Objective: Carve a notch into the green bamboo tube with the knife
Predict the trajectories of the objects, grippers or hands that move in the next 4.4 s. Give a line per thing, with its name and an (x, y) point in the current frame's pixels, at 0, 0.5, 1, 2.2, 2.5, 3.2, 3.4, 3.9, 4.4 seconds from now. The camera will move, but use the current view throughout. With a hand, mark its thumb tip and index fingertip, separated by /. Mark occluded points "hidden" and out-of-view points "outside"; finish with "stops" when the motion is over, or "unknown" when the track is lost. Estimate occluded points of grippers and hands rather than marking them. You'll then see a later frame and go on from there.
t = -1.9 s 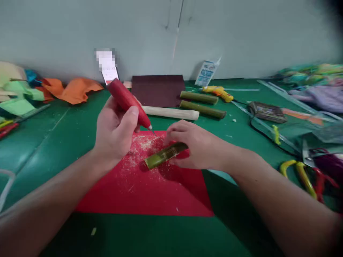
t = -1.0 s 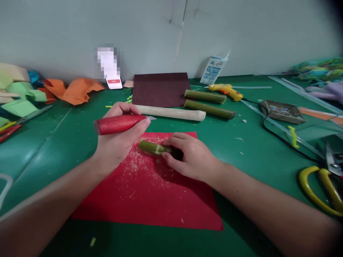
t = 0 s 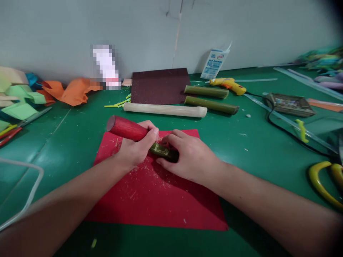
red-handled carving knife: (132, 131) (134, 133) (136, 125) (135, 124) (142, 125) (141, 122) (143, 123) (140, 122) (135, 124)
left hand: (156, 129)/(154, 141) (158, 131)/(154, 144) (159, 128)/(152, 141) (158, 127)/(151, 140) (163, 130)/(152, 141) (161, 129)/(153, 140) (163, 130)/(152, 142) (161, 129)/(152, 141) (159, 130)/(151, 142)
right hand: (161, 158)/(163, 148) (162, 151)/(164, 150) (161, 154)/(164, 150) stops

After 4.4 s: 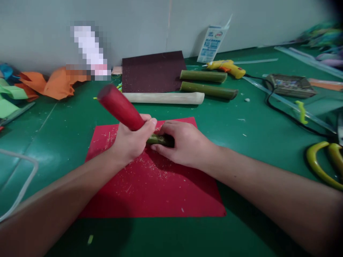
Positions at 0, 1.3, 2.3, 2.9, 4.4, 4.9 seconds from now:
red-handled carving knife: (126, 114) (130, 114) (132, 115) (126, 115) (128, 115) (133, 118)

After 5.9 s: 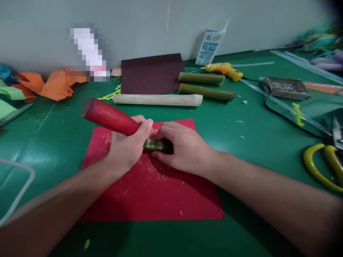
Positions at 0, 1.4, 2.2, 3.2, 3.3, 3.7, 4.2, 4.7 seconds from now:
red-handled carving knife: (118, 121) (91, 112) (125, 127) (132, 135) (131, 134) (138, 147) (134, 136) (114, 125)
short green bamboo tube: (155, 145) (152, 146) (160, 145) (163, 146) (163, 146) (168, 148) (165, 148) (156, 147)
left hand: (149, 120)/(144, 138) (143, 112)/(136, 132) (155, 125)/(158, 137) (158, 128)/(156, 142) (158, 129)/(156, 142) (164, 135)/(161, 145) (161, 132)/(154, 146) (151, 127)/(147, 142)
right hand: (158, 151)/(160, 144) (165, 149)/(150, 141) (158, 150)/(153, 143) (156, 151)/(155, 142) (156, 151)/(154, 143) (160, 152)/(160, 145) (157, 153)/(158, 148) (156, 155)/(158, 146)

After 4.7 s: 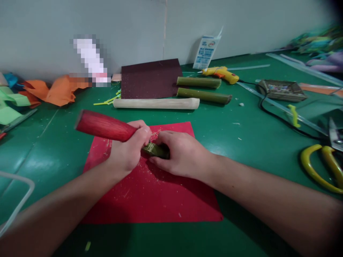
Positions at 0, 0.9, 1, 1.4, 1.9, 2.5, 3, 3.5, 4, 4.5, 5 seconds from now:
red-handled carving knife: (114, 129) (77, 112) (75, 111) (66, 103) (117, 143) (128, 134) (132, 138) (135, 134) (119, 135) (123, 190) (125, 193)
short green bamboo tube: (154, 149) (151, 162) (149, 164) (152, 153) (155, 149) (158, 149) (161, 148) (162, 149) (156, 147) (154, 151) (154, 151)
left hand: (148, 130)/(145, 146) (114, 102)/(114, 122) (112, 101)/(113, 119) (110, 99)/(112, 116) (148, 130)/(147, 145) (152, 130)/(147, 145) (156, 132)/(150, 146) (156, 134)/(147, 145) (150, 128)/(151, 139) (155, 168)/(146, 167) (152, 175)/(150, 169)
right hand: (154, 157)/(157, 149) (162, 156)/(140, 160) (162, 161)/(138, 160) (153, 160)/(149, 148) (158, 155)/(157, 147) (154, 152)/(158, 148) (154, 151)/(158, 149) (154, 152)/(160, 151) (153, 153)/(160, 149) (154, 159)/(154, 150) (156, 158)/(153, 151)

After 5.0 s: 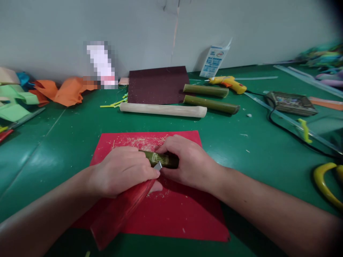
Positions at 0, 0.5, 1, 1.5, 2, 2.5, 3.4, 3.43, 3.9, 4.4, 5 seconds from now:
red-handled carving knife: (129, 202) (129, 189) (143, 215) (146, 217) (136, 188) (137, 187) (133, 200) (129, 205) (121, 141) (129, 148) (127, 155)
short green bamboo tube: (159, 158) (161, 159) (159, 158) (157, 157) (159, 153) (161, 148) (160, 146) (160, 148) (159, 153) (160, 156) (161, 157)
left hand: (158, 185)/(155, 178) (165, 179)/(152, 176) (160, 178)/(153, 183) (162, 178)/(154, 186) (166, 171)/(158, 170) (162, 175)/(164, 163) (159, 179)/(164, 170) (159, 179)/(163, 169) (153, 133)/(148, 141) (156, 139)/(153, 148) (157, 143)/(152, 156)
right hand: (161, 166)/(158, 158) (159, 166)/(159, 158) (160, 166)/(157, 160) (158, 166)/(157, 160) (163, 162)/(166, 153) (166, 157)/(164, 149) (166, 155)/(167, 147) (166, 155)/(167, 147) (162, 160)/(162, 152) (160, 163)/(160, 155) (159, 162)/(160, 156)

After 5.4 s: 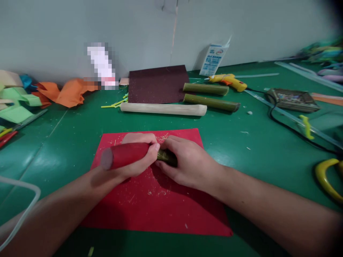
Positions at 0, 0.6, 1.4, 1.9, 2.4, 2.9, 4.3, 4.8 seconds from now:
red-handled carving knife: (130, 154) (123, 139) (125, 134) (132, 139) (126, 140) (124, 137) (121, 135) (129, 135)
left hand: (159, 143)/(152, 156) (152, 139)/(144, 154) (153, 139)/(144, 153) (156, 137)/(151, 151) (153, 137)/(149, 151) (152, 138)/(144, 152) (151, 136)/(145, 151) (156, 140)/(148, 155)

